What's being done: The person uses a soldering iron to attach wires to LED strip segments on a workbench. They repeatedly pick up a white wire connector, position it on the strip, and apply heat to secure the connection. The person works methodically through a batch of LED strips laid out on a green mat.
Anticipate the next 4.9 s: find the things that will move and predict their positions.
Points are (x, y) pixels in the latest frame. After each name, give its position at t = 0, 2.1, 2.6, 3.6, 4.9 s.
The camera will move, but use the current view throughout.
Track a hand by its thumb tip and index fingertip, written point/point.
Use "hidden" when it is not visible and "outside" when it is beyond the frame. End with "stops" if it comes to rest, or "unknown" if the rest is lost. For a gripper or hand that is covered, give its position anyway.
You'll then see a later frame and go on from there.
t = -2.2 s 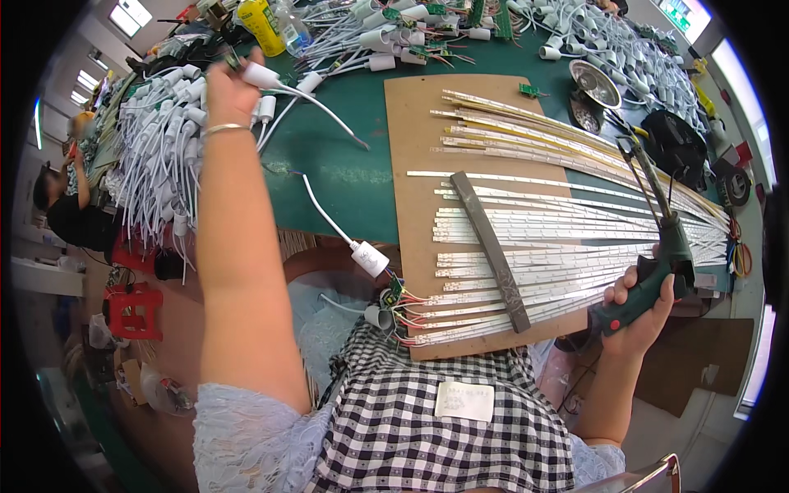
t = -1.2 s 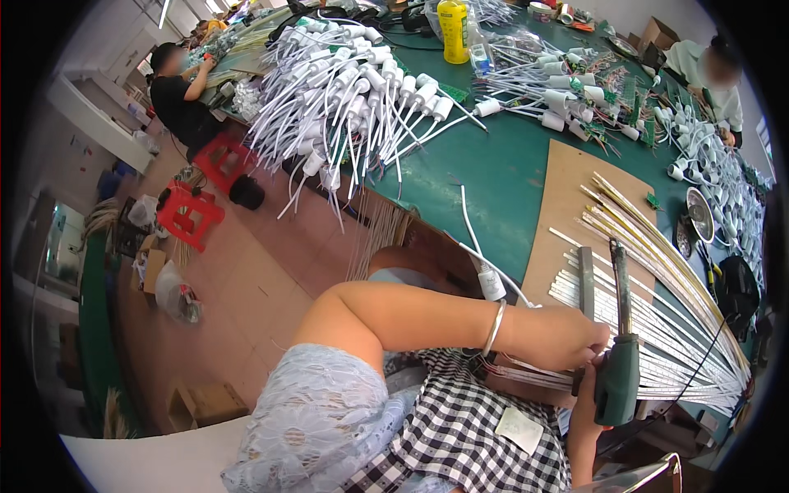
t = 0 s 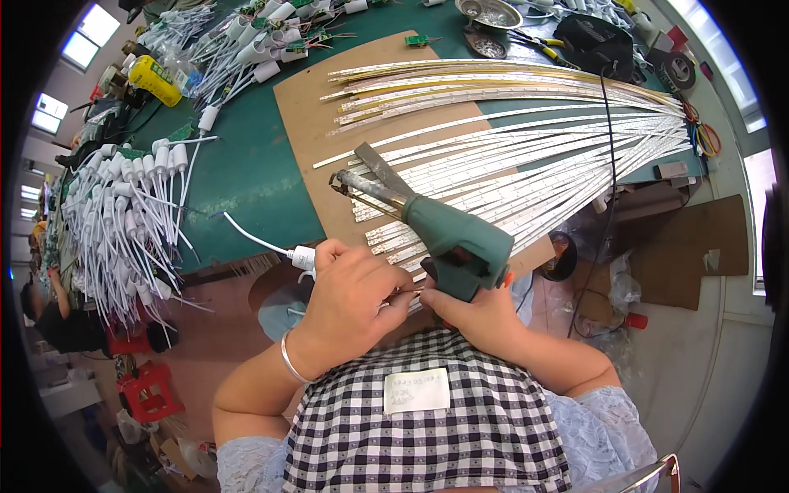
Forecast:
green soldering gun: (450, 237) (516, 327) (517, 326) (506, 330) (507, 330)
left hand: (400, 295)/(401, 292) (374, 284)/(381, 272) (372, 292)/(381, 276) stops
right hand: (421, 298)/(427, 278) (503, 340)/(490, 318) (504, 337)/(495, 297) (489, 356)/(489, 315) (489, 360)/(492, 317)

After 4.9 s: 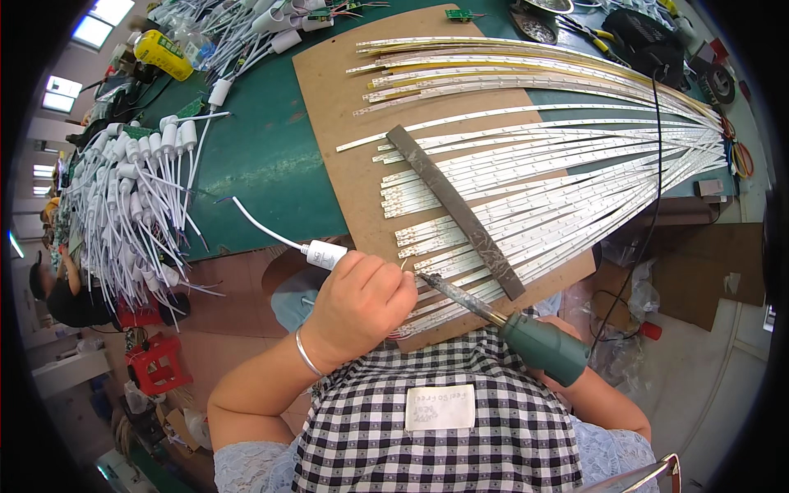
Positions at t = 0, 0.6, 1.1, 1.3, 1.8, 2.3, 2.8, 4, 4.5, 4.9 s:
green soldering gun: (534, 341) (538, 341) (538, 337) (561, 329) (522, 246) (512, 249) (508, 251) (512, 250) (505, 253) (498, 254)
right hand: (512, 371)/(520, 326) (521, 358)/(517, 330) (521, 358)/(517, 323) (534, 351)/(530, 319) (485, 314)/(485, 233) (473, 312)/(471, 233) (472, 309)/(471, 235) (470, 315)/(466, 236) (465, 317)/(464, 243) (460, 317)/(460, 251)

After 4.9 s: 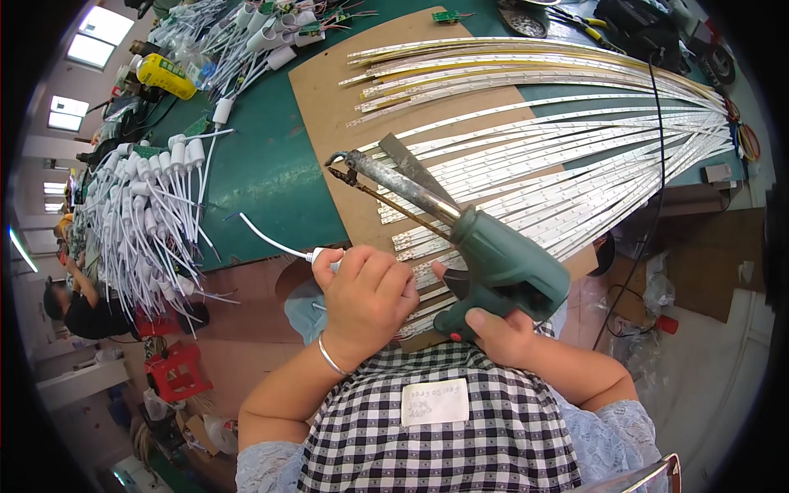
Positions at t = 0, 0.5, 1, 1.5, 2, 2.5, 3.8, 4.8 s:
green soldering gun: (498, 254) (561, 335) (546, 336) (561, 336) (576, 315) (578, 305) (606, 267) (577, 290)
white wire connector: (319, 258) (328, 260) (329, 258) (328, 258) (328, 259) (329, 260) (340, 270) hidden
white wire connector: (222, 111) (222, 111) (222, 111) (222, 111) (222, 111) (222, 111) (220, 99) (302, 235)
left hand: (403, 279)/(406, 277) (408, 279)/(409, 280) (410, 283)/(408, 277) (409, 280)/(409, 280) (407, 280)/(409, 280) (405, 282)/(407, 278) (236, 80)/(229, 80) (394, 261)/(385, 254)
right hand: (461, 318)/(461, 252) (543, 330)/(524, 316) (525, 352)/(525, 333) (538, 341)/(526, 326) (550, 342)/(541, 304) (553, 336)/(540, 297) (578, 306)/(573, 266) (552, 324)/(539, 287)

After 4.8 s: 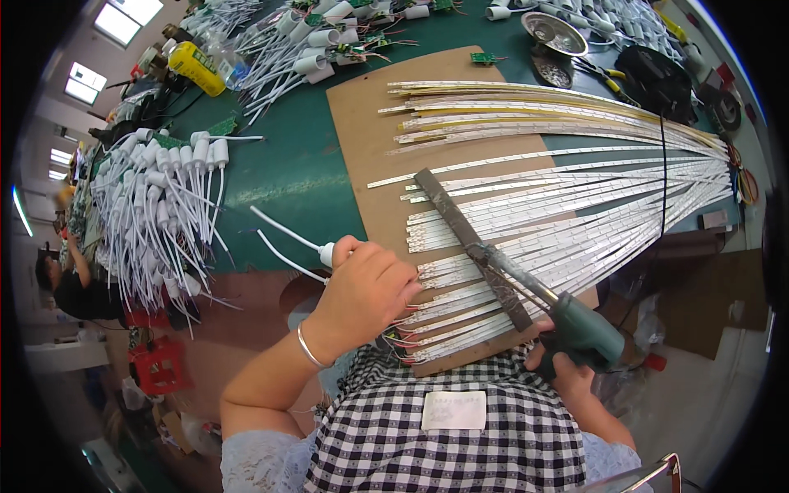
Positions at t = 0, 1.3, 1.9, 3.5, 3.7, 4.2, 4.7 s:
green soldering gun: (577, 325) (573, 334) (551, 356) (540, 353) (537, 351) (556, 348) (553, 351)
right hand: (553, 355)/(542, 321) (547, 365)/(544, 322) (525, 374)/(521, 352) (516, 373)/(510, 354) (515, 372)/(511, 353) (532, 368)/(526, 343) (531, 371)/(527, 348)

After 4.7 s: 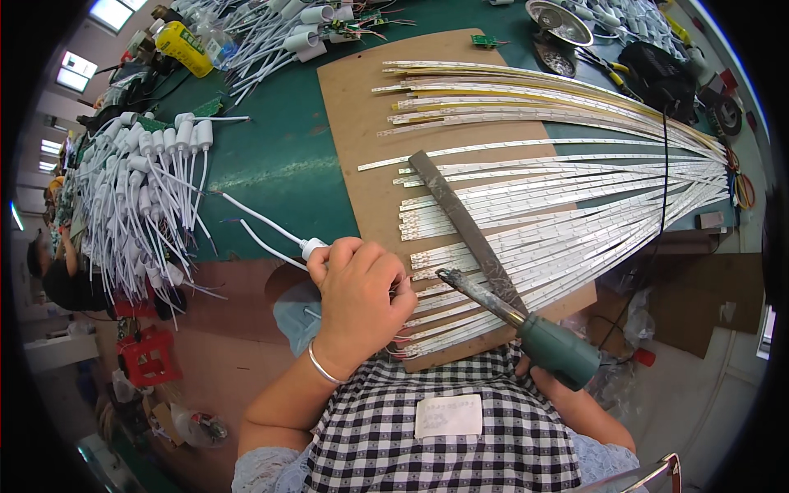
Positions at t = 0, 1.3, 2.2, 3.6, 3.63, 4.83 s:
white wire connector: (314, 251) hidden (314, 251) (321, 258) (322, 258) (323, 267)

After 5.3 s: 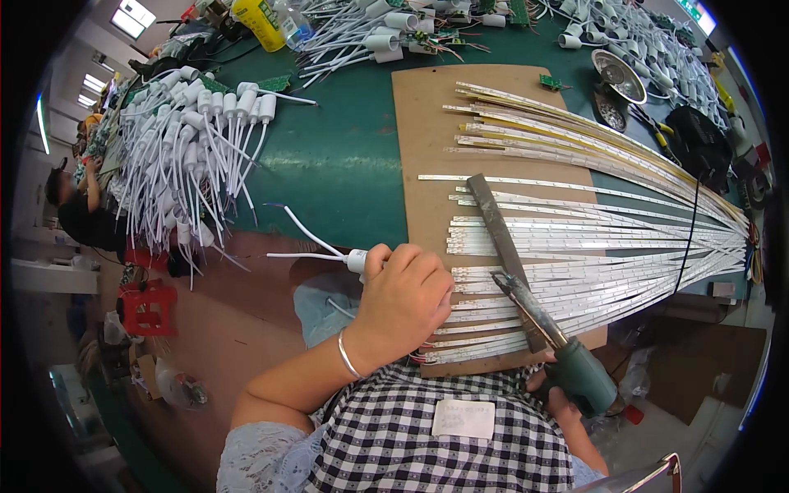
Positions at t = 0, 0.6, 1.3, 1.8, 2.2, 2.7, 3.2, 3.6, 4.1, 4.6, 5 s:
green soldering gun: (577, 370) (588, 368) (583, 368) (576, 369) (572, 370) (571, 372) (569, 373) (566, 375) (560, 381) (548, 381) (542, 379)
white wire connector: (387, 54) (411, 50) (373, 205) (385, 234) (381, 242) (386, 240) (394, 240) (392, 232) stops
left hand: (441, 294)/(444, 291) (424, 50)/(431, 40) (429, 239)/(428, 216) (444, 288)/(447, 287) (447, 294)/(449, 290) (441, 300)/(451, 293) (436, 303)/(444, 301) (437, 293)/(445, 289) (442, 300)/(454, 293) stops
right hand: (546, 391)/(550, 351) (559, 387)/(559, 349) (550, 388)/(549, 350) (544, 392)/(547, 354) (542, 392)/(546, 355) (542, 391)/(544, 353) (537, 390)/(538, 362) (536, 392)/(538, 367) (533, 396)/(535, 370) (525, 389)/(530, 364) (528, 380)/(524, 368)

